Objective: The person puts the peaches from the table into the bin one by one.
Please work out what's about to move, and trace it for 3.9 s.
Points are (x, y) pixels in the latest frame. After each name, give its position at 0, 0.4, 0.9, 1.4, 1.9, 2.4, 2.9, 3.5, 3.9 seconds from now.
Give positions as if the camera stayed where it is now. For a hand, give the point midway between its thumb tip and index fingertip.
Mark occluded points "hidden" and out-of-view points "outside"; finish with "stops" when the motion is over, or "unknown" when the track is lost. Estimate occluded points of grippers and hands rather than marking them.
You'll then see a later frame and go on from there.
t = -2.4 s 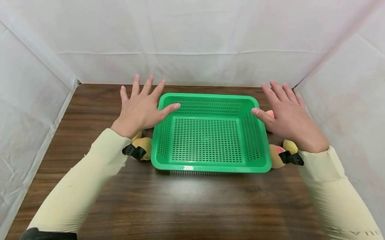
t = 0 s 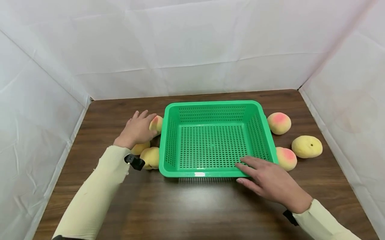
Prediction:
yellow-pink peach: (155, 125) (155, 125) (155, 126) (154, 126) (153, 120) (150, 114) (152, 111) (167, 110) (174, 109)
left hand: (159, 122) (167, 121) (167, 122) (165, 123) (161, 117) (157, 113) (161, 111) (175, 110) (183, 110)

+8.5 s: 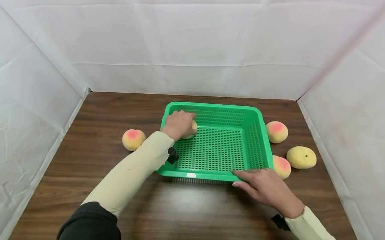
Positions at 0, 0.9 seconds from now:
left hand: (198, 122) (187, 115)

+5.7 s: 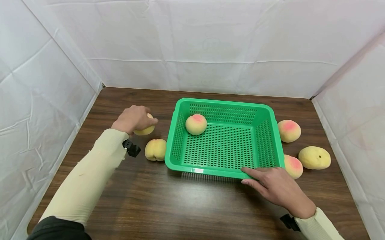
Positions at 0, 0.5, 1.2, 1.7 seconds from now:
yellow-pink peach: (144, 124) (144, 122) (144, 118) (153, 115)
left hand: (156, 116) (156, 114) (157, 111) (166, 108)

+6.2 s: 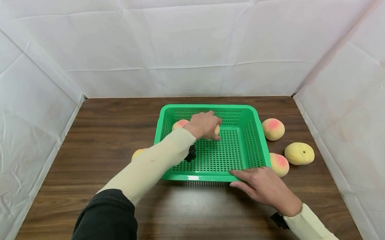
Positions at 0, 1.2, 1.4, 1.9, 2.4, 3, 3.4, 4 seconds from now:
left hand: (221, 132) (220, 136) (220, 136) (219, 136) (219, 134) (219, 132) (224, 130) (229, 120)

